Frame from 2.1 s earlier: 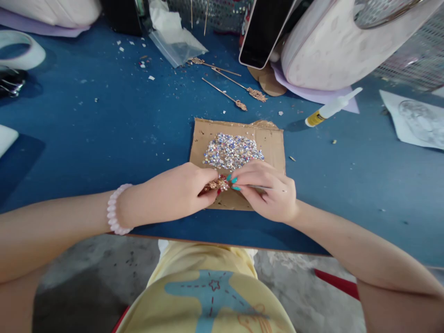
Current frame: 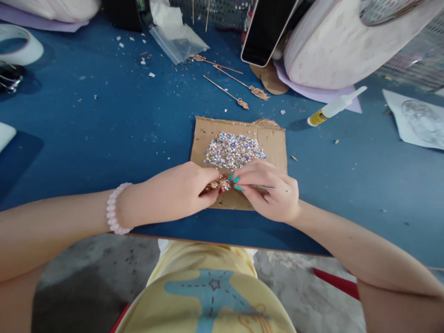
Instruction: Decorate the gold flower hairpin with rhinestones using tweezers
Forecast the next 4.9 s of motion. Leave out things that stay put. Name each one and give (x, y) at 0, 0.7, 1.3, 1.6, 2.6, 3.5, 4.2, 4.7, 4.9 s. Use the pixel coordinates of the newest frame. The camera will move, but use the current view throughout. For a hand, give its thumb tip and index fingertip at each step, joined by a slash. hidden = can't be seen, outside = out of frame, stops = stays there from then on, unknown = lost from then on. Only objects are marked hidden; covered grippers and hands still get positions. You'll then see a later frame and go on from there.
metal tweezers: (255, 186) (256, 190) (256, 190) (257, 189) (255, 162) (263, 157) (267, 162) (266, 159) (263, 159)
left hand: (214, 189)/(206, 195) (214, 189)/(204, 194) (214, 190)/(203, 194) (215, 189)/(205, 195) (212, 197)/(199, 203) (210, 199)/(204, 201) (208, 199)/(208, 200) (214, 195)/(207, 198) (215, 191)/(206, 199)
right hand: (238, 183)/(233, 188) (237, 186)/(233, 191) (238, 185)/(233, 191) (238, 184)/(234, 190) (241, 162)/(235, 166) (248, 161)/(245, 163) (255, 164)/(252, 169) (251, 160)/(248, 165) (248, 161)/(245, 165)

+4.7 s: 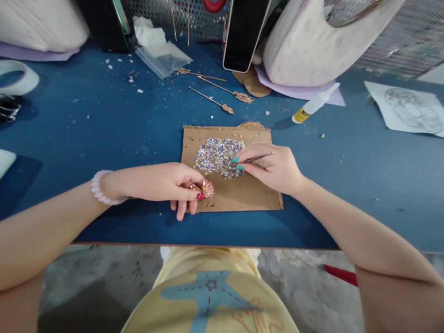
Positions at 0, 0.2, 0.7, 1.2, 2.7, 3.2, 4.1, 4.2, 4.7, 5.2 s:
gold hairpin with pink flower: (204, 190) (204, 189) (206, 188) (206, 189) (203, 191) (202, 197) stops
metal tweezers: (252, 160) (249, 160) (238, 150) (236, 150) (246, 165) (239, 180) (238, 191) stops
left hand: (205, 198)/(200, 202) (206, 195)/(199, 203) (206, 196)/(203, 202) (206, 197)/(205, 202) (201, 203)/(196, 204) (195, 212)/(186, 211) (199, 213)/(187, 214) (198, 214)/(187, 215) (197, 211)/(187, 216) (198, 215)/(186, 214)
right hand: (238, 162)/(235, 167) (236, 163)/(233, 167) (227, 152)/(222, 156) (226, 153)/(221, 158) (226, 169)/(223, 174) (220, 185)/(218, 190) (217, 192)/(216, 199) stops

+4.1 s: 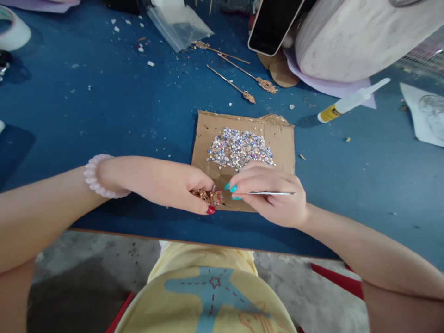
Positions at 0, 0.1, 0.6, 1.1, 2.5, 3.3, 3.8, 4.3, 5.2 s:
metal tweezers: (259, 193) (259, 193) (261, 194) (259, 195) (260, 195) (265, 184) (261, 179) (257, 180) (261, 178)
left hand: (209, 211)/(195, 210) (208, 212)/(195, 210) (206, 208)/(195, 212) (207, 212)/(194, 210) (208, 212)/(194, 211) (213, 204)/(204, 213) (214, 202)/(208, 212) (215, 201)/(207, 210) (202, 214)/(206, 209)
right hand: (233, 191)/(233, 199) (233, 191)/(232, 199) (234, 192)/(233, 200) (234, 192)/(232, 200) (234, 192)/(232, 200) (239, 184)/(241, 188) (239, 180)/(239, 184) (236, 183)/(235, 185) (241, 180)/(238, 182)

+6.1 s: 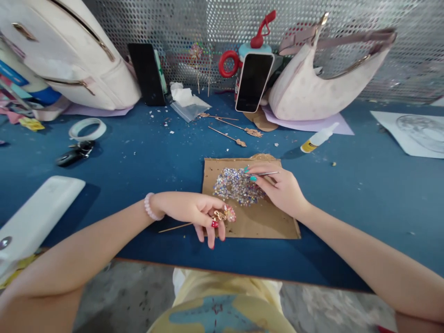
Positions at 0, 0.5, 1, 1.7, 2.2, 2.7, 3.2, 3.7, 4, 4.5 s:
metal tweezers: (260, 174) (257, 168) (259, 169) (259, 169) (259, 169) (255, 182) (257, 176) (258, 172) (256, 177) (256, 179)
left hand: (222, 230)/(229, 224) (223, 228)/(230, 223) (225, 227)/(231, 221) (225, 225)/(231, 221) (224, 227)/(229, 222) (225, 226)/(229, 222) (225, 224)/(228, 222) (225, 224)/(229, 222) (222, 227)/(231, 223) (224, 220)/(232, 221)
right hand: (254, 175)/(245, 176) (255, 171)/(249, 172) (254, 171)/(248, 171) (257, 172)/(250, 170) (257, 173)/(250, 171) (252, 183)/(243, 185) (252, 178)/(245, 180) (254, 174)/(247, 175) (252, 178)/(245, 180) (253, 181)/(244, 185)

